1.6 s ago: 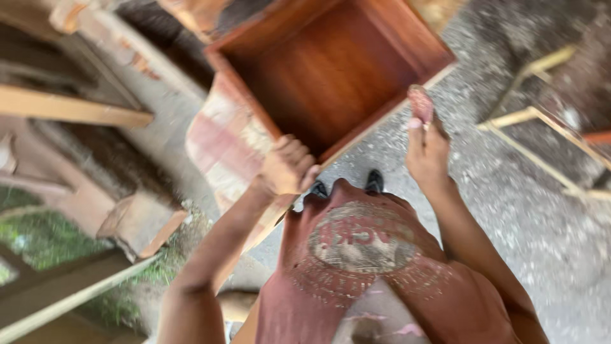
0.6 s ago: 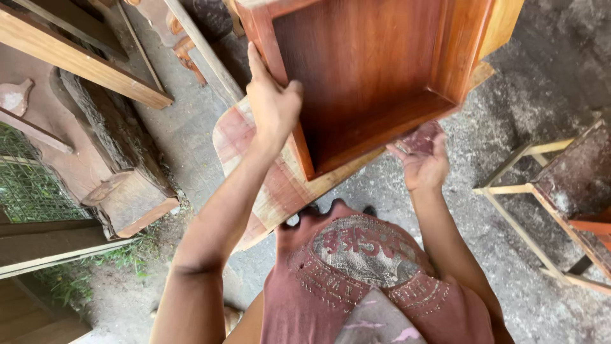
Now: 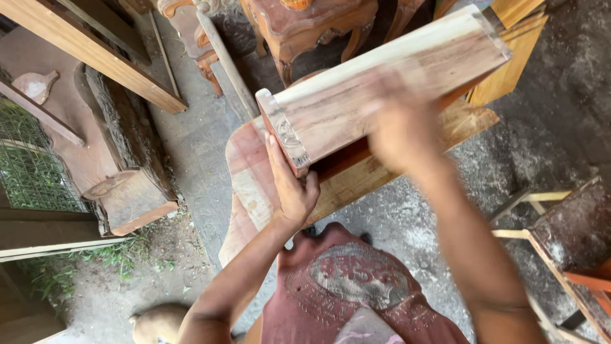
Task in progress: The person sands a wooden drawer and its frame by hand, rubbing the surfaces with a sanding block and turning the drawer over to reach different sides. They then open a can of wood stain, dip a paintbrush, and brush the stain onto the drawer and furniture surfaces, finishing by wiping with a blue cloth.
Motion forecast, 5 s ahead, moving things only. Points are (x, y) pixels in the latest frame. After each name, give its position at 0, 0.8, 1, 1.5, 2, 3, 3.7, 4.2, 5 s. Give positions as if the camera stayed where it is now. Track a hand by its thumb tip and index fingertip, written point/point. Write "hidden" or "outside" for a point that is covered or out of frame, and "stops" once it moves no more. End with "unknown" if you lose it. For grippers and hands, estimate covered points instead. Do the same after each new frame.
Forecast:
wooden drawer: (382, 100) (371, 100) (372, 108) (404, 92) stops
reddish sandpaper piece: (391, 88) (530, 148) (533, 185) (579, 159) (573, 80) outside hidden hidden hidden
orange-brown can of wood stain: (296, 4) (296, 4) (296, 4) (296, 4) (296, 4) (296, 4) outside outside outside
left hand: (305, 173)/(269, 140) (387, 133)/(337, 87) (488, 132)/(472, 99) (496, 139)/(492, 133) (518, 85)/(515, 80) (423, 3)/outside outside outside outside
right hand: (383, 114)/(371, 98) (527, 159)/(530, 172) (536, 197)/(534, 193) (589, 162)/(590, 161) (582, 88)/(583, 82) outside outside outside outside

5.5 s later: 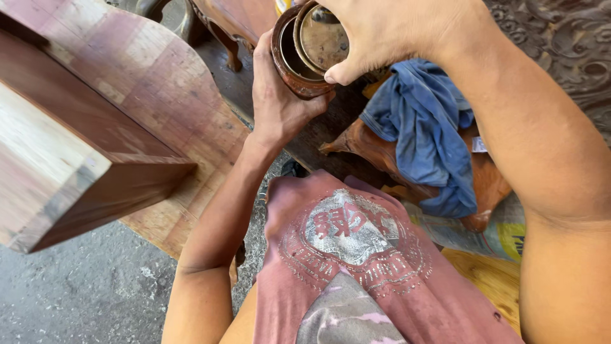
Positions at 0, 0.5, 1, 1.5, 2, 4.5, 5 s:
orange-brown can of wood stain: (307, 55) (379, 119) (346, 226) outside outside outside outside
round metal can lid: (325, 36) (521, 38) (468, 91) hidden hidden hidden hidden
yellow-handled paintbrush: outside outside (571, 59) (307, 322) outside outside outside
left hand: (332, 86)/(277, 27) (378, 133)/(341, 88) (349, 218)/(294, 204) (274, 301)/outside outside outside outside
right hand: (331, 80)/(293, 9) (503, 67)/(532, 40) (482, 67)/(490, 47) (316, 329)/(312, 315) outside outside outside

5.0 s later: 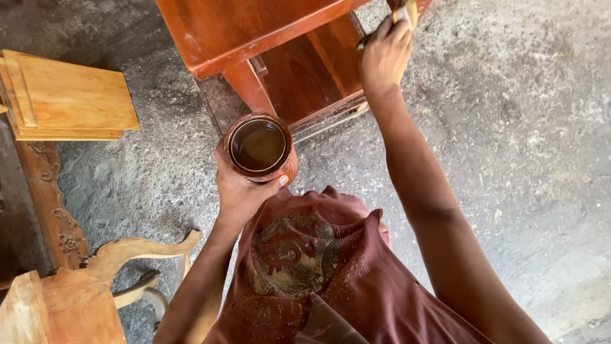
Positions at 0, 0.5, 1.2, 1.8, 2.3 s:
orange-brown can of wood stain: (260, 148) (258, 154) (233, 184) (256, 176) (278, 178)
yellow-handled paintbrush: (399, 17) (379, 18) (282, 55) (290, 75) (321, 87)
left hand: (285, 176)/(238, 134) (286, 178)/(233, 140) (270, 202)/(209, 177) (292, 193)/(229, 169) (311, 186)/(253, 177)
right hand: (385, 28)/(396, 9) (386, 9)/outside (294, 44)/(288, 51) (290, 58)/(288, 61) (320, 72)/(316, 76)

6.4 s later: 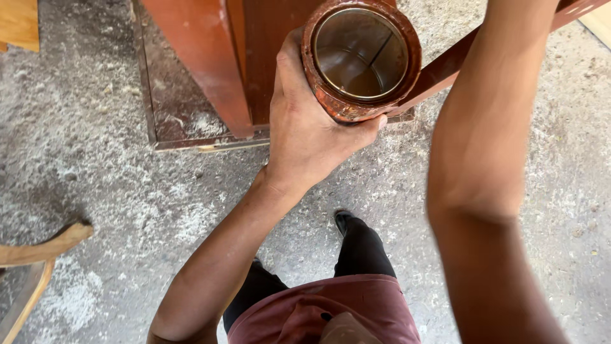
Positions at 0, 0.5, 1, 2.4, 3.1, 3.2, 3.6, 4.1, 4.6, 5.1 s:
orange-brown can of wood stain: (360, 59) (355, 50) (353, 77) (358, 183) (326, 217) (324, 216) (243, 268) (175, 322) outside hidden
yellow-handled paintbrush: hidden hidden hidden outside (410, 100) (429, 83) (424, 91) (297, 126) (362, 138) (525, 183)
left hand: (385, 113)/(311, 33) (382, 102)/(311, 17) (376, 129)/(306, 41) (400, 261)/(305, 128) (377, 277)/(278, 165) (373, 278)/(274, 166) (310, 320)/(168, 221) (281, 312)/(75, 293) outside unknown

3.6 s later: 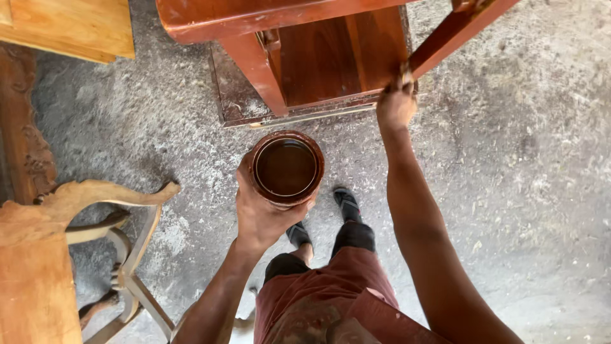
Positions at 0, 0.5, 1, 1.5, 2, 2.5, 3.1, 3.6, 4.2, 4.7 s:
orange-brown can of wood stain: (286, 169) (267, 181) (259, 199) (228, 231) (214, 229) (249, 203) (247, 200) (220, 219) outside outside
yellow-handled paintbrush: (405, 78) (318, 108) (363, 113) (360, 128) (321, 64) (441, 103) (411, 123) (401, 133) (255, 221) (125, 265)
left hand: (315, 195)/(261, 149) (302, 191)/(237, 169) (302, 210)/(222, 197) (275, 233)/(184, 224) (267, 233)/(168, 217) (297, 213)/(201, 199) (299, 206)/(198, 196) (277, 220)/(172, 212) outside outside
right hand: (396, 74)/(408, 56) (319, 93)/(320, 91) (366, 111)/(362, 108) (376, 150)/(381, 133) (318, 112)/(322, 106) (443, 110)/(443, 101) (411, 133)/(411, 126) (399, 144)/(397, 136) (264, 229)/(256, 222) (131, 266)/(122, 264)

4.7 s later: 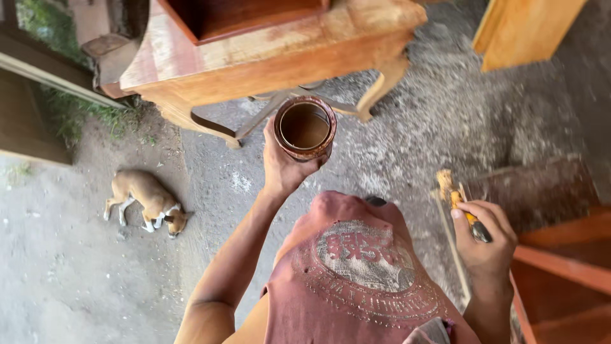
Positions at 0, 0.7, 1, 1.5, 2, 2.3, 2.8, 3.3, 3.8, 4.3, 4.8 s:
wooden drawer: (243, 17) (243, 17) (243, 17) (243, 17) (243, 17) (243, 17) (243, 17) outside outside outside outside
orange-brown can of wood stain: (305, 129) (349, 17) outside (382, 4) (384, 3) outside outside stops
yellow-handled paintbrush: (460, 205) (483, 47) outside outside outside outside outside outside outside outside outside
left hand: (328, 150)/(283, 112) (368, 32)/(333, 10) (388, 25)/outside (392, 33)/outside (391, 30)/outside (389, 23)/outside (269, 19)/outside outside outside outside outside
right hand: (458, 209)/(463, 205) (482, 51)/(487, 41) outside outside outside outside outside outside outside outside outside

